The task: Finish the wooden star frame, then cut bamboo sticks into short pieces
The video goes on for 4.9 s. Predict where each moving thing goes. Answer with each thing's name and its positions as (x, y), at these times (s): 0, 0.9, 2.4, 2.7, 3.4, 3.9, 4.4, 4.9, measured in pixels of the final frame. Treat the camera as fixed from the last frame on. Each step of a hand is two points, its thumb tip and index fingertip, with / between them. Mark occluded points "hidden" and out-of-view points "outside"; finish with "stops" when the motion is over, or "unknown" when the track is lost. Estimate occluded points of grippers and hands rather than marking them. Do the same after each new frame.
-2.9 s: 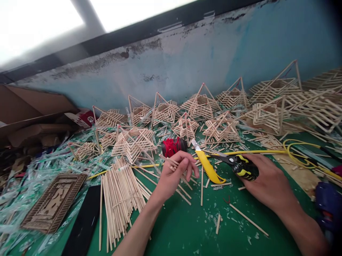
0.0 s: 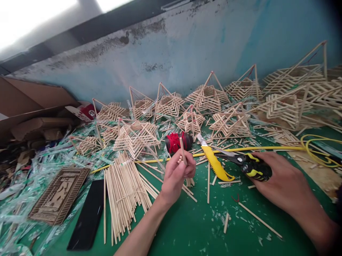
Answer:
small bunch of bamboo sticks: (184, 164) (192, 169) (186, 162) (190, 163) (181, 166) (180, 166) (181, 166) (187, 161)
left hand: (182, 161)/(193, 167) (209, 173)/(207, 177) (199, 159)/(203, 166) (200, 164)/(208, 166) (197, 164)/(200, 163) (195, 174)/(195, 161) (198, 171)/(196, 162) (194, 160)/(196, 168)

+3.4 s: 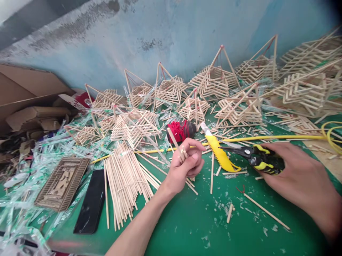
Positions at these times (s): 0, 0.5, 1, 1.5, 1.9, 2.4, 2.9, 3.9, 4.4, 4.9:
yellow and black shears: (258, 157) (258, 158) (257, 158) (257, 158) (257, 157) (258, 157) (258, 158) (265, 155) (257, 158) (246, 162)
small bunch of bamboo sticks: (183, 156) (181, 157) (183, 156) (189, 151) (191, 152) (196, 153) (193, 151) (194, 158) (186, 175) (183, 184)
left hand: (201, 155)/(204, 153) (199, 166)/(198, 151) (202, 162)/(200, 153) (197, 150)/(199, 159) (195, 150)/(201, 152) (205, 154)/(207, 156) (207, 153)/(213, 152) (209, 164)/(213, 170) (194, 191)/(199, 205) (191, 199)/(197, 218)

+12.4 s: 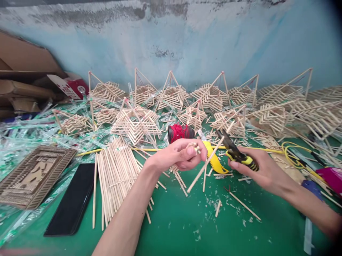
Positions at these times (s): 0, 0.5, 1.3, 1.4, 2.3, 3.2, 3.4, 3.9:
yellow and black shears: hidden (242, 149) (238, 149) (238, 149) (252, 142) (255, 143) (253, 141) (257, 144)
small bunch of bamboo sticks: (195, 151) (197, 159) (191, 159) (191, 159) (228, 168) (234, 152) (234, 151) (228, 152)
left hand: (198, 151)/(204, 161) (217, 158)/(224, 162) (218, 163)/(219, 162) (218, 162)/(218, 161) (283, 161)/(252, 157) (270, 157)/(244, 159) (272, 157)/(248, 159) (263, 161)/(247, 147)

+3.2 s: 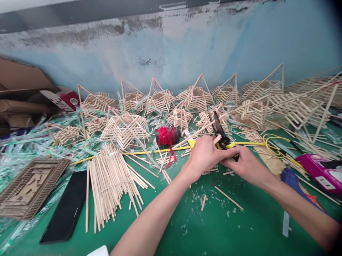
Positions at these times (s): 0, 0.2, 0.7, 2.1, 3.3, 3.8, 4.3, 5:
yellow and black shears: (223, 139) (223, 137) (229, 139) (218, 147) hidden (217, 146) (220, 150) (220, 150)
small bunch of bamboo sticks: (213, 149) (214, 147) (206, 149) (189, 151) (167, 155) (177, 162) (176, 167) (178, 168)
left hand: (242, 150)/(222, 154) (243, 150)/(226, 154) (231, 154)/(223, 142) (198, 152)/(202, 159) (180, 147)/(186, 158) (193, 164)/(191, 159) (191, 169)/(196, 170) (186, 171)/(200, 161)
right hand: (219, 158)/(221, 162) (218, 160)/(220, 162) (216, 155)/(221, 158) (211, 160)/(222, 163) unknown

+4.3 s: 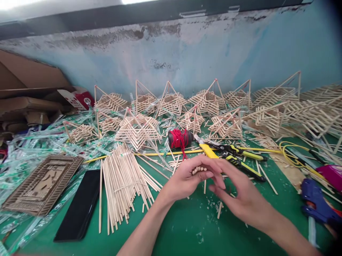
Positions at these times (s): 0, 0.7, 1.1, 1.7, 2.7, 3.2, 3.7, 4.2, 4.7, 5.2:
small bunch of bamboo sticks: (199, 171) (197, 172) (199, 177) (204, 180) (197, 173) (186, 167) (189, 165) (192, 167) (199, 174) (197, 174)
single bamboo stick: hidden hidden hidden hidden hidden hidden hidden (198, 165) (254, 145) (240, 141)
left hand: (216, 173)/(220, 174) (210, 175)/(225, 165) (214, 181)/(227, 185) (226, 188)/(235, 187) (190, 146)/(193, 151) (180, 140)/(180, 142) (188, 144)/(188, 147) (188, 145)/(193, 146) (201, 151)/(203, 155) (202, 152)/(203, 160)
right hand: (212, 181)/(207, 163) (191, 179)/(184, 178) unknown

